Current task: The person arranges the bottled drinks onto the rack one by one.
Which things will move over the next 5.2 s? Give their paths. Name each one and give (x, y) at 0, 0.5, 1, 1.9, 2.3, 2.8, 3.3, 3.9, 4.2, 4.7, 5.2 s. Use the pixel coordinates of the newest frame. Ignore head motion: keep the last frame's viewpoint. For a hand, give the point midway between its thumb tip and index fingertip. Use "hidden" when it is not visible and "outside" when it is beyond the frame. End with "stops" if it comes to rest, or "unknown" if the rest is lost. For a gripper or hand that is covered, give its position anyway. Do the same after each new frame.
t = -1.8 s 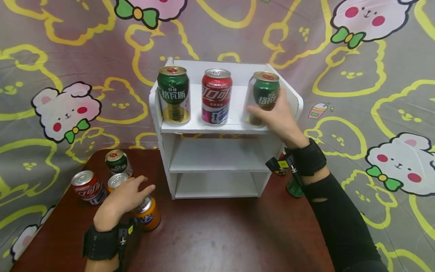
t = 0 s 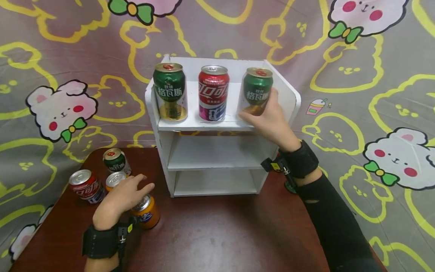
orange Fanta can: (145, 212) (145, 212) (145, 212) (145, 212) (145, 212) (145, 212) (145, 212) (145, 211) (144, 210) (145, 210) (157, 208)
left hand: (149, 182) (149, 181) (147, 181) (149, 182) (150, 182) (152, 183) (152, 188) (150, 201) (147, 203) (148, 205) (163, 203)
right hand: (252, 98) (249, 98) (250, 98) (266, 111) (274, 143) (270, 185) (269, 204) (272, 207) stops

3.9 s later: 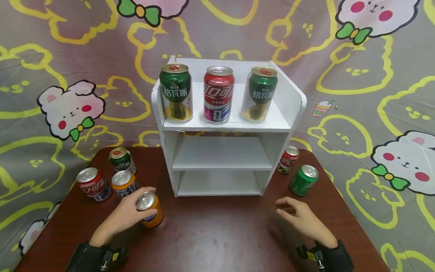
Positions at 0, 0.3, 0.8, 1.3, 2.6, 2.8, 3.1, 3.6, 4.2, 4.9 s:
orange Fanta can: (150, 209) (149, 209) (149, 208) (161, 207) (195, 160) (194, 154) (196, 152) (194, 149) (192, 147) (188, 146)
left hand: (155, 200) (152, 202) (153, 204) (167, 202) (199, 151) (200, 145) (202, 143) (197, 136) (193, 144) (187, 142)

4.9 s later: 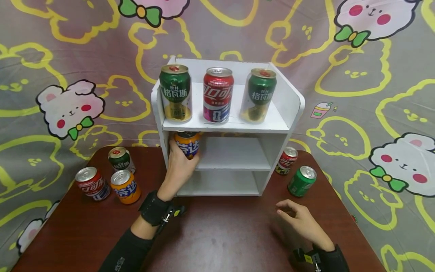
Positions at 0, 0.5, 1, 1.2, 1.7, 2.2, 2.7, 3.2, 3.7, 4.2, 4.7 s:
left hand: (186, 142) (185, 144) (183, 146) (183, 147) (183, 160) (174, 178) (162, 183) (164, 187) (168, 188) unknown
right hand: (276, 209) (276, 209) (276, 209) (276, 209) (277, 210) (287, 206) (305, 197) (308, 177) (304, 175) (302, 178) (295, 181)

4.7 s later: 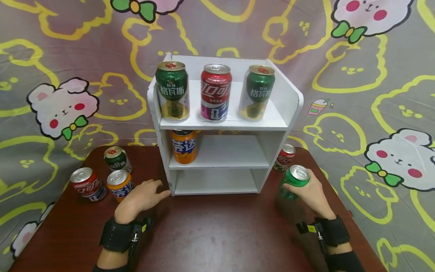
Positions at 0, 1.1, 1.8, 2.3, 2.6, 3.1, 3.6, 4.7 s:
green Sprite can: (294, 182) (269, 169) (243, 154) (235, 152) (228, 150) (222, 148) (222, 146) (216, 146)
right hand: (293, 178) (267, 166) (237, 150) (228, 149) (224, 143) (217, 139) (217, 147) (214, 146)

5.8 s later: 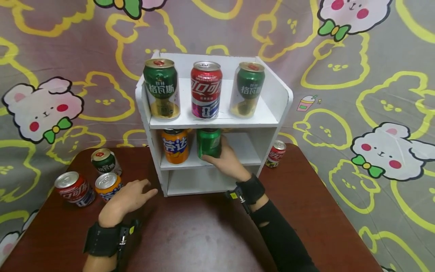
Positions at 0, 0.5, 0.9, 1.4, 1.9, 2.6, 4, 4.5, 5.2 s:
left hand: (154, 189) (154, 189) (154, 189) (154, 189) (154, 189) (154, 189) (154, 189) (146, 179) (125, 171)
right hand: (208, 144) (207, 145) (206, 145) (206, 141) (204, 145) (203, 143) (203, 145) (218, 154) (242, 193)

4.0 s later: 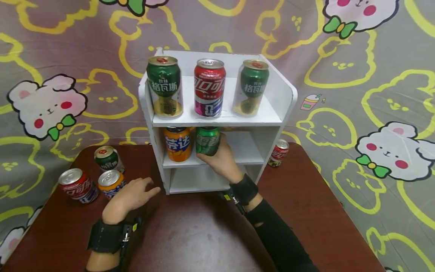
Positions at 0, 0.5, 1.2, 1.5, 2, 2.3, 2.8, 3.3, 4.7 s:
orange Fanta can: (112, 185) (112, 185) (112, 185) (122, 187) (119, 187) (118, 187) (117, 188) (122, 190) (198, 181)
left hand: (156, 187) (149, 177) (128, 169) (123, 174) (117, 175) (115, 176) (113, 181) (119, 183) (203, 175)
right hand: (205, 143) (221, 153) (245, 192) (250, 198) (260, 203) (265, 204) (267, 204) (265, 205) (263, 204)

